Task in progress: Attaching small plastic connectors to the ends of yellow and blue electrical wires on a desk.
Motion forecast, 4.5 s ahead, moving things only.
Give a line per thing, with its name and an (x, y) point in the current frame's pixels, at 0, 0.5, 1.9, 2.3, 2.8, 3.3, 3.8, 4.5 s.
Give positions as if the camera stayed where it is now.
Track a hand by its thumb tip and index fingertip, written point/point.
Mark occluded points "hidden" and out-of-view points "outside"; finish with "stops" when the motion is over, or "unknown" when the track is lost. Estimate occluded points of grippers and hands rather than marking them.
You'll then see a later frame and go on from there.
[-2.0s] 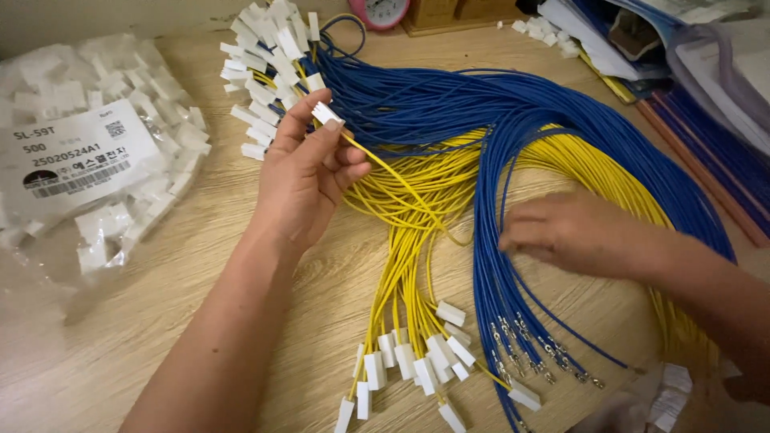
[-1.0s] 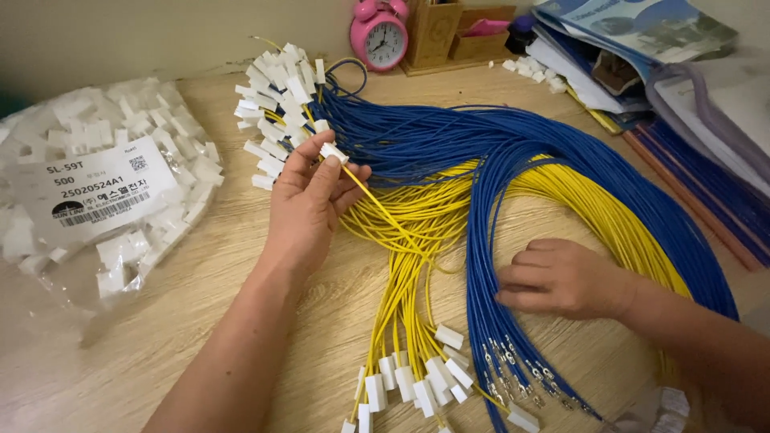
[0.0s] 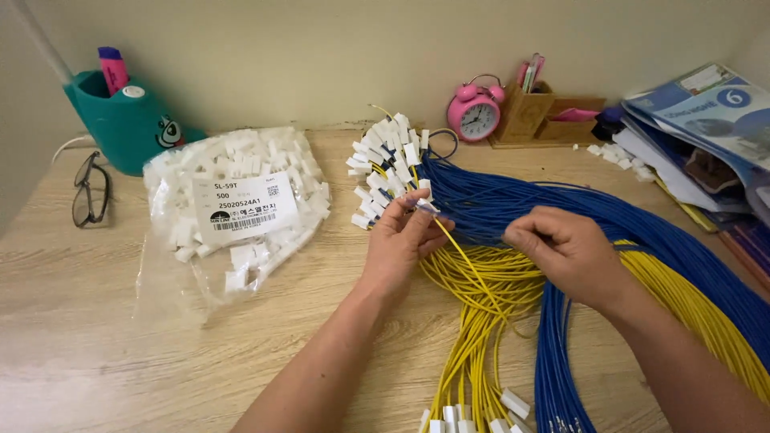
blue wire with metal terminal: (484, 235) (486, 239) (464, 229) (464, 225) (462, 227) (461, 227) (458, 226) (448, 223)
right hand: (510, 226)/(504, 239) (516, 228)/(511, 238) (487, 230)/(483, 240) (490, 227)/(484, 237) (487, 225)/(483, 238) (483, 225)/(480, 237) (470, 227)/(473, 230) (450, 225)/(453, 232)

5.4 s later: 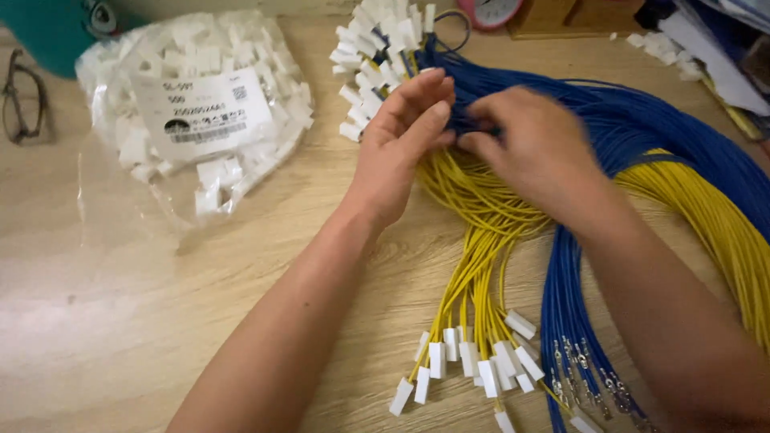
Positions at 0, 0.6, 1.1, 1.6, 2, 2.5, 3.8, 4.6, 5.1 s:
yellow wire with white connector: hidden hidden (466, 141) (451, 152) (452, 146) (463, 157) (456, 155) stops
left hand: (444, 112)/(439, 75) (445, 114)/(443, 80) (438, 100)/(453, 82) (448, 112)/(445, 83) (449, 115)/(450, 89) (458, 119)/(449, 105) (429, 105)/(428, 106) stops
right hand: (465, 139)/(470, 114) (448, 279)/(457, 283) (473, 174)/(465, 177) (463, 185)/(455, 198) (573, 173)/(554, 171) (579, 259)/(578, 259) (488, 131)/(480, 169) (482, 127)/(485, 169) (480, 128)/(476, 166)

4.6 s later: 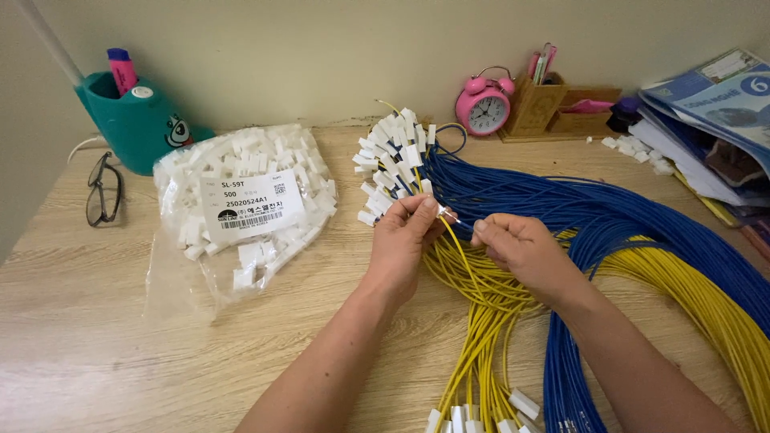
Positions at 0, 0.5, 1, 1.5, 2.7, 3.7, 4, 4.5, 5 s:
yellow wire with white connector: hidden hidden hidden hidden hidden (441, 221) (441, 226) (432, 236) (439, 238)
left hand: (433, 200)/(433, 200) (433, 199)/(434, 199) (450, 207)/(446, 201) (450, 209)/(444, 205) (460, 216)/(456, 194) (414, 195)/(434, 177) (420, 196)/(431, 180) (434, 202)/(432, 196) (432, 205)/(429, 181)
right hand: (477, 219)/(481, 253) (475, 220)/(473, 250) (474, 221)/(477, 251) (473, 222)/(469, 246) (475, 359)/(465, 343) (477, 265)/(482, 279) (477, 272)/(482, 284) (556, 309)/(547, 310) (555, 345)/(550, 343)

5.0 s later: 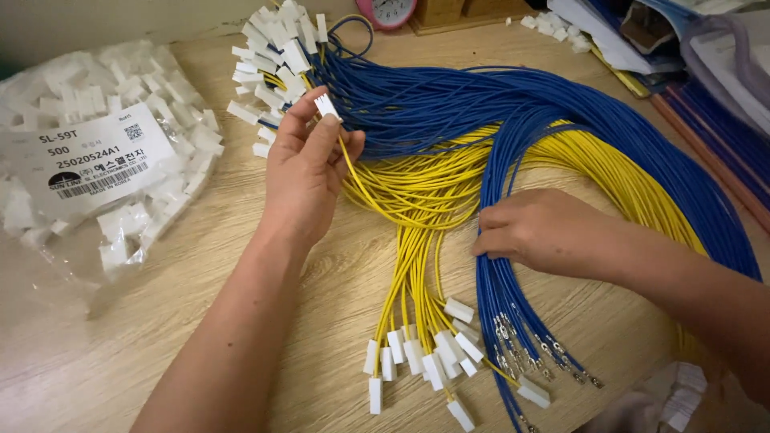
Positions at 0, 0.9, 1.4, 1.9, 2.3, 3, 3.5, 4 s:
yellow wire with white connector: (348, 160) (362, 147) (353, 147) (354, 150) (353, 149) (356, 148) (366, 150) (376, 154)
left hand: (330, 121)/(321, 91) (337, 121)/(321, 98) (327, 118)/(322, 101) (327, 119)/(322, 104) (327, 119)/(323, 105) (323, 118)/(323, 97) (331, 125)/(324, 107) (347, 129)/(339, 111)
right hand: (485, 248)/(480, 247) (386, 122)/(377, 143) (395, 126)/(392, 155) (392, 138)/(394, 161) (391, 138)/(393, 158) (389, 128)/(383, 143) (386, 130)/(386, 149) (380, 133)/(381, 143)

